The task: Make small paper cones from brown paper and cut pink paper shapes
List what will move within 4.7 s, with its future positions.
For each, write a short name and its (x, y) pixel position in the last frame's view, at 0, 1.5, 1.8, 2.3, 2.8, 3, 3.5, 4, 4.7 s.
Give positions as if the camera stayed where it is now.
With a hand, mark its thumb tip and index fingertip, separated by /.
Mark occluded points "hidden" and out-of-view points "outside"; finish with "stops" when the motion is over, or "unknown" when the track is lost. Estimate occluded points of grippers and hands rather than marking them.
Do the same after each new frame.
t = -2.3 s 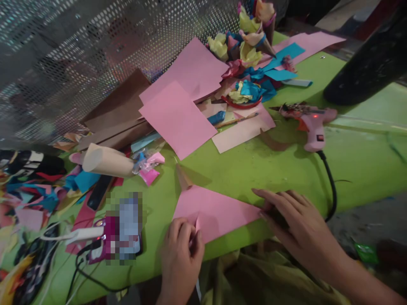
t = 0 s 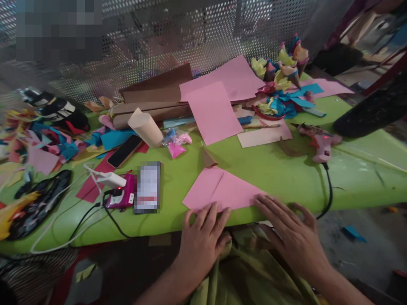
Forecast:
pink folded paper sheet: (219, 191) (231, 201) (229, 198) (230, 188) (235, 190) (237, 197) (234, 206) (221, 195) (222, 206)
small brown paper cone: (209, 158) (212, 153) (194, 133) (198, 136) stops
left hand: (230, 233)/(229, 210) (213, 227)/(213, 210) (212, 223)/(213, 206) (207, 203)/(205, 184) (224, 221)/(228, 198) (211, 206)/(219, 192) (226, 226)/(228, 202) (213, 208)/(217, 192) (207, 238)/(208, 203)
right hand: (264, 221)/(255, 202) (221, 157)/(215, 149) (206, 140)/(204, 127) (241, 191)/(232, 180) (254, 213)/(242, 190) (255, 227)/(242, 209) (226, 167)/(223, 170) (291, 267)/(278, 261) (253, 220)/(237, 205)

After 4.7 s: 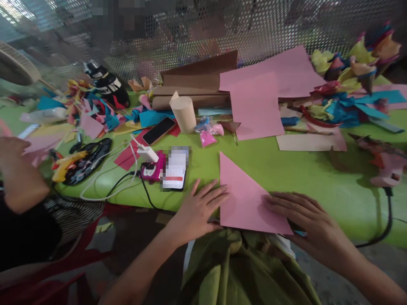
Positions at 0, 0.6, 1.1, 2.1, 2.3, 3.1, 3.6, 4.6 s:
pink folded paper sheet: (245, 202) (242, 187) (246, 184) (244, 181) (243, 182) (249, 188) (253, 203) (236, 181)
left hand: (223, 227)/(231, 195) (223, 200)/(228, 201) (220, 192)/(222, 198) (251, 221)/(251, 196) (241, 217)/(246, 196) (239, 198)/(248, 170) (230, 211)/(246, 213) (230, 202)/(237, 197)
right hand: (278, 223)/(264, 204) (280, 206)/(271, 205) (274, 195)/(282, 207) (270, 213)/(259, 193) (268, 220)/(255, 202) (275, 196)/(285, 169) (293, 221)/(283, 208) (278, 126)/(269, 123)

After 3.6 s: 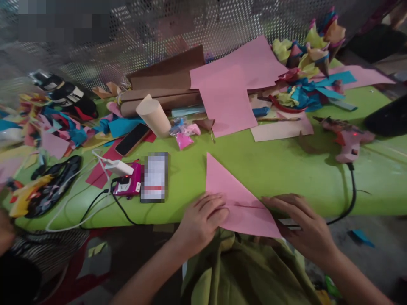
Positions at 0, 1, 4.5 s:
pink folded paper sheet: (235, 202) (217, 181) (222, 188)
left hand: (213, 214)/(229, 213) (214, 204)/(220, 198) (206, 208)/(220, 200)
right hand: (274, 212)/(262, 202) (250, 120)/(242, 118) unknown

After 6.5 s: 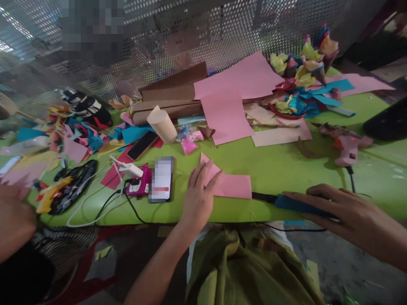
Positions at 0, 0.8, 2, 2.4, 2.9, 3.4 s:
pink folded paper sheet: (226, 183) (222, 183) (231, 184) (231, 183) (236, 184) hidden
blue utility knife: (299, 206) (301, 213) (289, 216) (277, 218) (275, 219) (261, 219)
left hand: (209, 186)/(224, 172) (240, 216)/(248, 190) (231, 197)/(243, 185) (238, 204)/(244, 183) (237, 200)/(244, 181) unknown
right hand: (306, 211)/(285, 192) (305, 220)/(284, 198) (297, 223)/(278, 203) (290, 226)/(268, 207) (280, 226)/(261, 208) (271, 230)/(253, 211)

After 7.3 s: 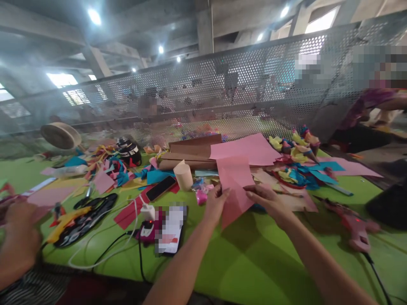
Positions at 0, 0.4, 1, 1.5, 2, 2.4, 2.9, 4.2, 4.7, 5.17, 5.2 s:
pink folded paper sheet: (236, 202) (238, 199) (251, 216) (254, 202) (253, 190) (248, 197) (240, 193) (250, 244) stops
left hand: (233, 188)/(231, 190) (234, 193)/(232, 197) (245, 208)/(243, 213) (242, 202)/(238, 207) (249, 211)/(238, 184) (241, 199)/(240, 191) (229, 191)/(229, 188) (239, 259)/(242, 258) (233, 252)/(230, 233) (234, 253)/(232, 247) (233, 253)/(232, 247)
right hand: (246, 191)/(245, 194) (245, 193)/(248, 199) (266, 179)/(268, 188) (255, 188)/(254, 192) (252, 190)/(256, 196) (253, 191)/(250, 192) (252, 192)/(253, 193) (278, 254)/(282, 266) (274, 248)/(262, 239) (275, 250)/(263, 245) (275, 250)/(263, 245)

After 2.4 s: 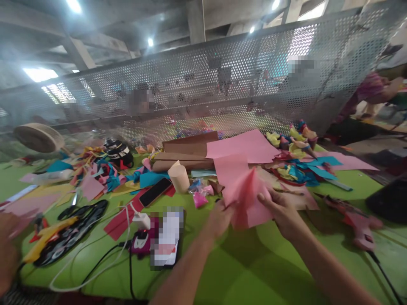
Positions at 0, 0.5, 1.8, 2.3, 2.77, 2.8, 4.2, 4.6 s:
pink folded paper sheet: (249, 199) (241, 195) (252, 250) (255, 251) (255, 252) (255, 251) (252, 248) (254, 245)
left hand: (241, 203)/(240, 193) (229, 194)/(228, 190) (242, 268)/(246, 265) (235, 258)/(231, 238) (236, 259)/(234, 253) (235, 259)/(234, 253) (252, 283)/(254, 257) outside/(258, 265)
right hand: (255, 194)/(251, 194) (253, 194)/(254, 195) (283, 260)/(287, 272) (278, 252)/(265, 242) (280, 255)/(267, 249) (280, 256)/(267, 249) (276, 252)/(265, 245) (276, 280)/(258, 258)

